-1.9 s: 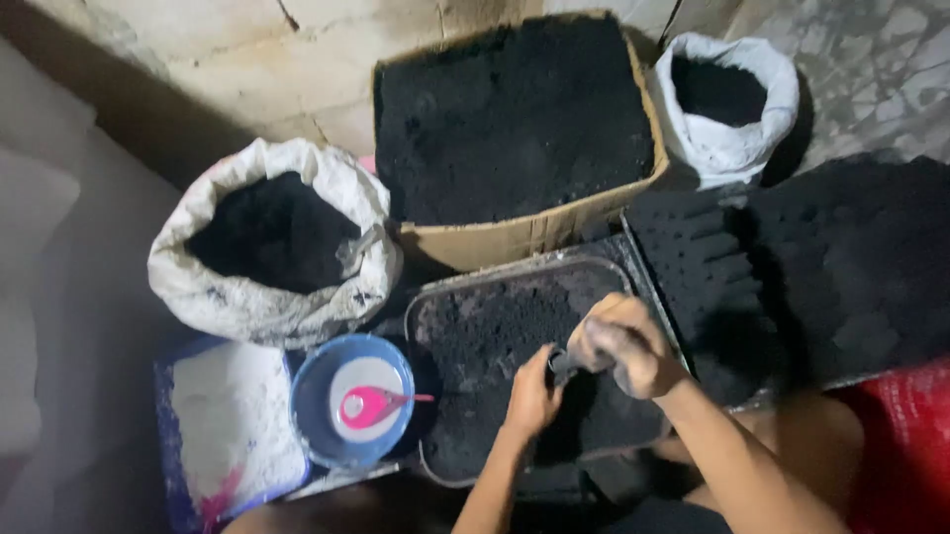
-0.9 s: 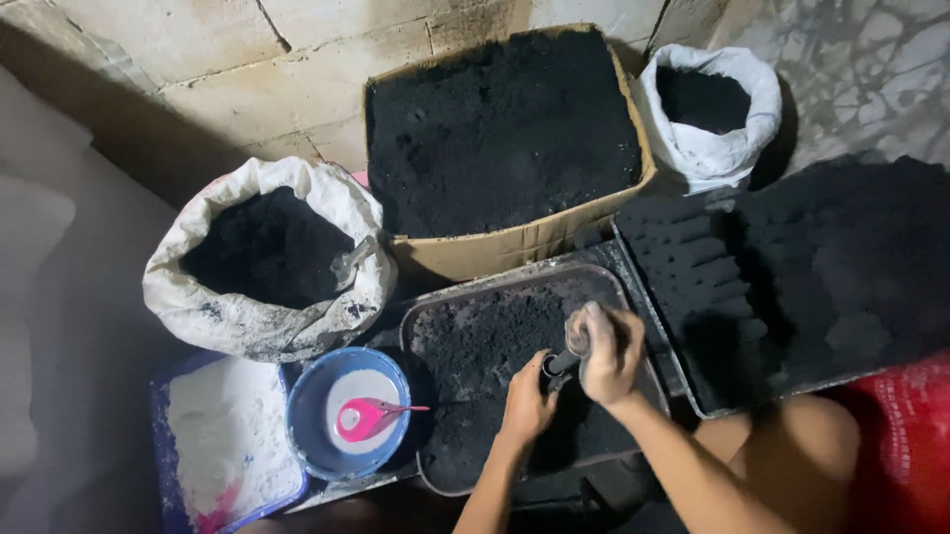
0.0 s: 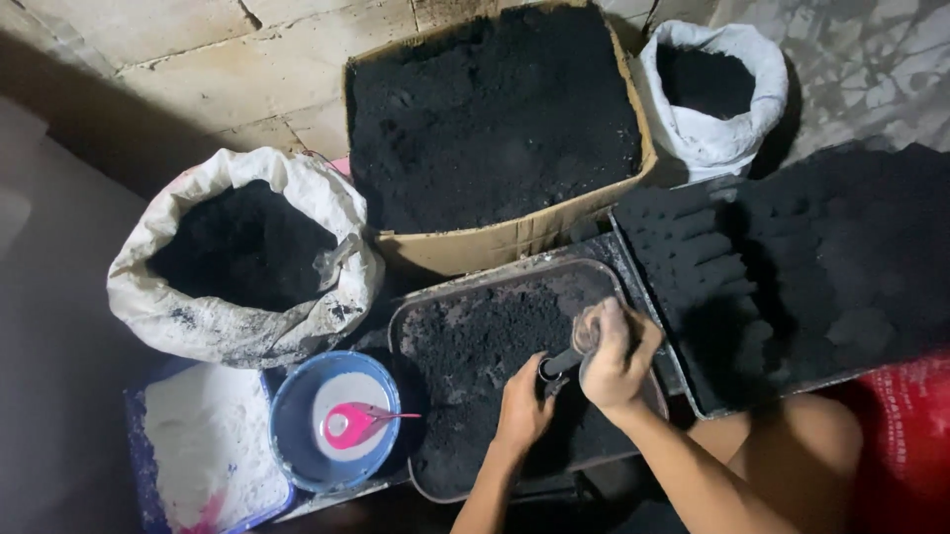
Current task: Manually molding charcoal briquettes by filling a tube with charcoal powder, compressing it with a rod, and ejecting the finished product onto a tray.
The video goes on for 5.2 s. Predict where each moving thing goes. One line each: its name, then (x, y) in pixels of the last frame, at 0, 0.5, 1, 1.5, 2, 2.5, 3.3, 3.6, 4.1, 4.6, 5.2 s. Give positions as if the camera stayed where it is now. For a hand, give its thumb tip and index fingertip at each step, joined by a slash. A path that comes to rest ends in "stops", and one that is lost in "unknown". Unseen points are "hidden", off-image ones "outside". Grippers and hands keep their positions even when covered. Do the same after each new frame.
dark tamping rod: (580, 352) (588, 372) (592, 373) (585, 360) (597, 378) (572, 356) (580, 369) (579, 362) (581, 368) (602, 389) (568, 346)
left hand: (550, 392)/(550, 354) (553, 392)/(562, 368) (552, 397)/(560, 348) (553, 389)/(555, 372) (557, 392)/(560, 370) (548, 390)/(556, 365) (553, 392)/(559, 367) (556, 389)/(552, 353) stops
right hand: (611, 304)/(588, 333) (599, 331)/(572, 363) (573, 355)/(605, 379) (574, 345)/(600, 370) (599, 339)/(600, 385) (585, 313)/(566, 354) (564, 341)/(579, 380) (558, 342)/(584, 386) (568, 341)/(589, 382) (627, 352)/(623, 406) (560, 312)/(565, 356)

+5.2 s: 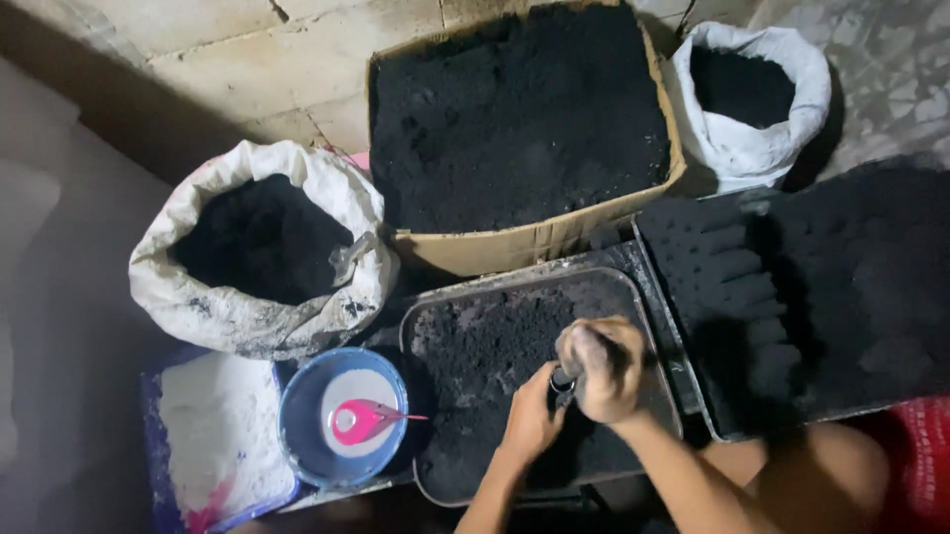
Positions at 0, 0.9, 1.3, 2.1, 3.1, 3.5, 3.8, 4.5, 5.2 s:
dark tamping rod: (582, 366) (595, 399) (579, 372) (599, 376) (591, 407) (584, 402) (591, 411) (582, 383) (588, 371)
right hand: (575, 331)/(578, 375) (596, 384)/(623, 414) (593, 337)/(576, 375) (613, 320)/(613, 365) (583, 395)/(606, 421) (581, 345)/(574, 387) (580, 385)/(610, 417) (580, 372)/(587, 396) (620, 311)/(596, 340)

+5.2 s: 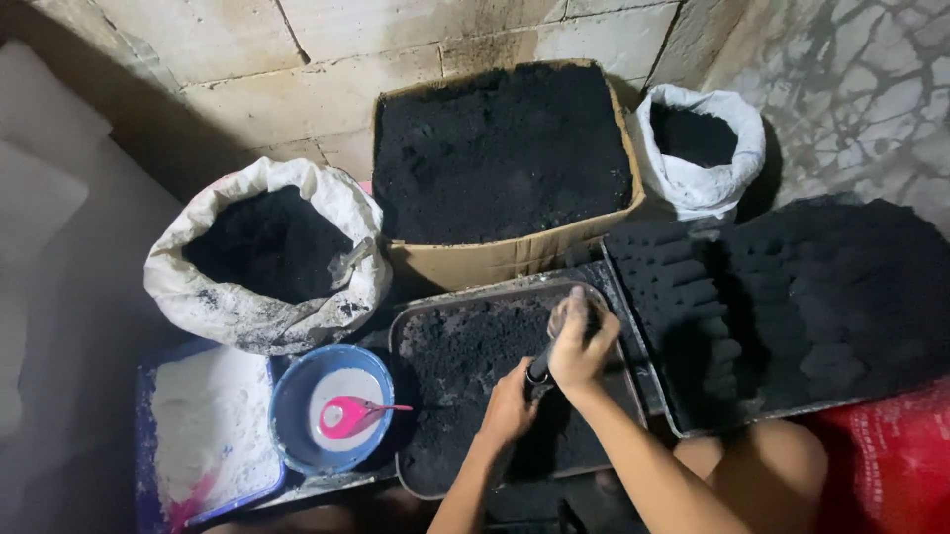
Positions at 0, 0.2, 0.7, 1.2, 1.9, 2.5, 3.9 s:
right hand: (581, 292)/(562, 318) (553, 295)/(559, 336) (532, 335)/(567, 362) (552, 312)/(562, 332) (561, 305)/(544, 338) (546, 339)/(575, 366) (548, 284)/(550, 334)

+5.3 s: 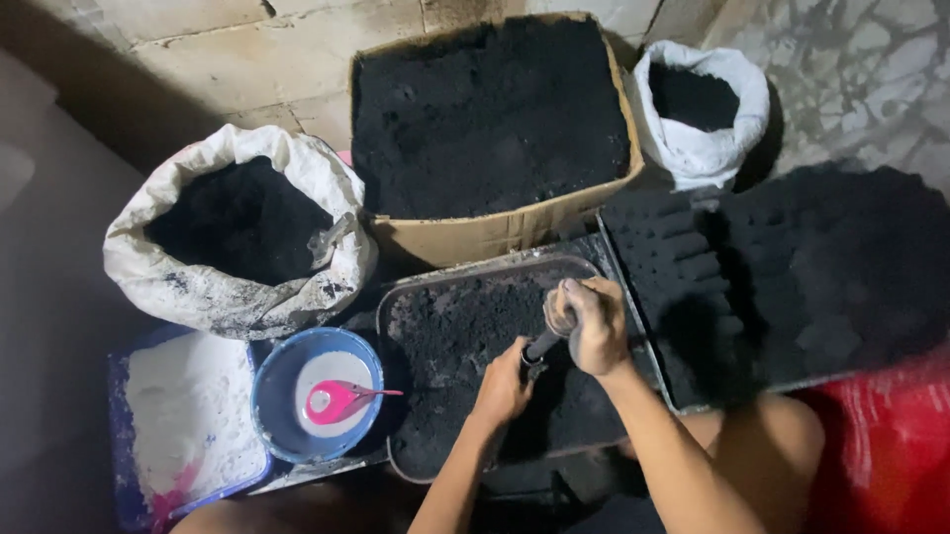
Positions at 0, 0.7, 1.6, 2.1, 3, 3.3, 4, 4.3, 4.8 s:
dark tamping rod: (554, 331) (542, 334) (551, 335) (553, 330) (546, 313) (547, 314) (552, 321) (555, 317) (553, 331)
right hand: (565, 279)/(572, 326) (551, 291)/(546, 307) (543, 304)/(549, 346) (561, 286)/(557, 330) (549, 282)/(541, 319) (536, 308)/(563, 341) (532, 297)/(567, 334) (556, 277)/(553, 325) (552, 286)/(551, 332)

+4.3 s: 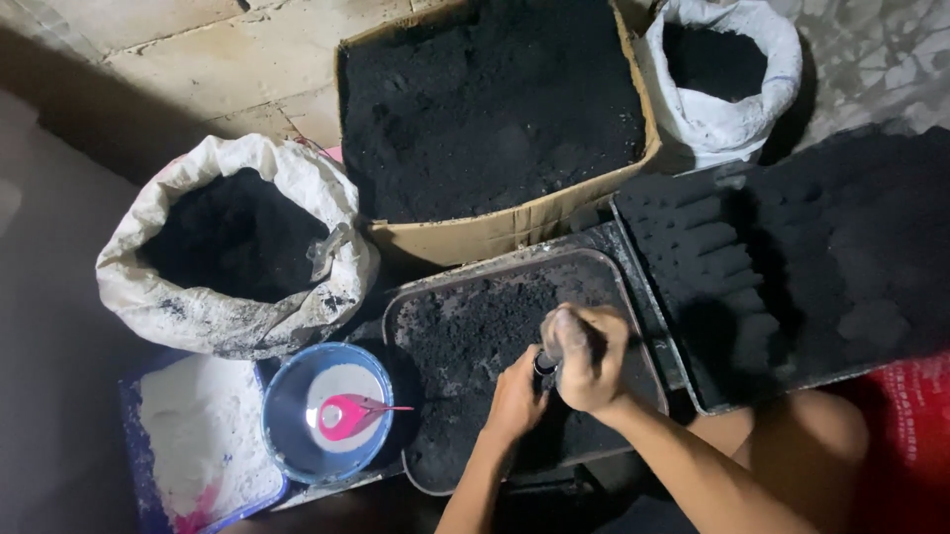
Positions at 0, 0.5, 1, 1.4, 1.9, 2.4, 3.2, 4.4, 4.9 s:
short metal mold tube: (543, 369) (541, 374) (544, 376) (535, 395) (492, 412) (488, 399) (513, 412) (428, 299) (531, 338)
dark tamping rod: (561, 353) (560, 373) (650, 401) (624, 373) (610, 366) (648, 376) (570, 374) (501, 342) (540, 367)
left hand: (546, 389)/(548, 351) (540, 392)/(542, 371) (549, 398)/(548, 365) (552, 403)/(539, 372) (508, 417)/(496, 388) (487, 421)/(481, 385) (522, 403)/(463, 411) (461, 290)/(394, 298) (583, 335)/(551, 342)
right hand: (559, 310)/(560, 360) (554, 323)/(558, 371) (689, 343)/(667, 397) (632, 336)/(638, 348) (637, 342)/(642, 387) (690, 377)/(692, 392) (602, 416)/(614, 401) (556, 386)/(561, 375) (529, 380)/(548, 383)

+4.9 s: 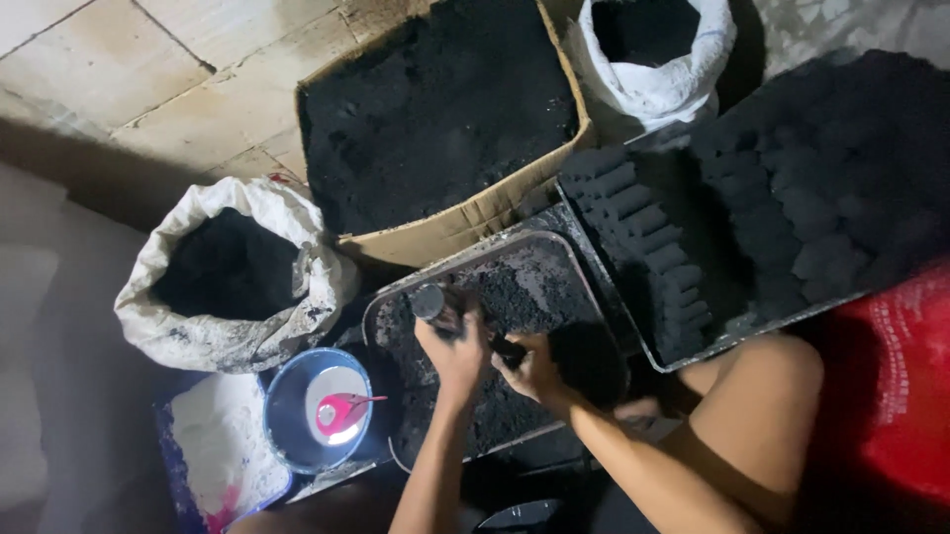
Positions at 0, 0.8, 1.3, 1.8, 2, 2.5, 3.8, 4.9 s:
short metal mold tube: (439, 310) (480, 320) (481, 322) (489, 337) (489, 338) (499, 357) (503, 445) (506, 447)
dark tamping rod: (494, 343) (518, 350) (519, 353) (530, 362) (523, 375) hidden (509, 429) (512, 434)
cylindrical charcoal briquette: (429, 301) (476, 313) (476, 315) (480, 316) (479, 314) (494, 336) (709, 251) (655, 252)
left hand: (482, 300)/(463, 312) (505, 320)/(499, 314) (511, 326)/(498, 335) (514, 331)/(505, 344) (510, 329)/(501, 334) (526, 343)/(513, 329) (515, 433)/(524, 404) (520, 434)/(521, 408)
right hand: (484, 356)/(504, 357) (513, 356)/(529, 369) (513, 355)/(533, 371) (520, 371)/(524, 360) (547, 341)/(559, 293) (480, 373)/(477, 318) (701, 279)/(691, 238) (631, 266)/(670, 227)

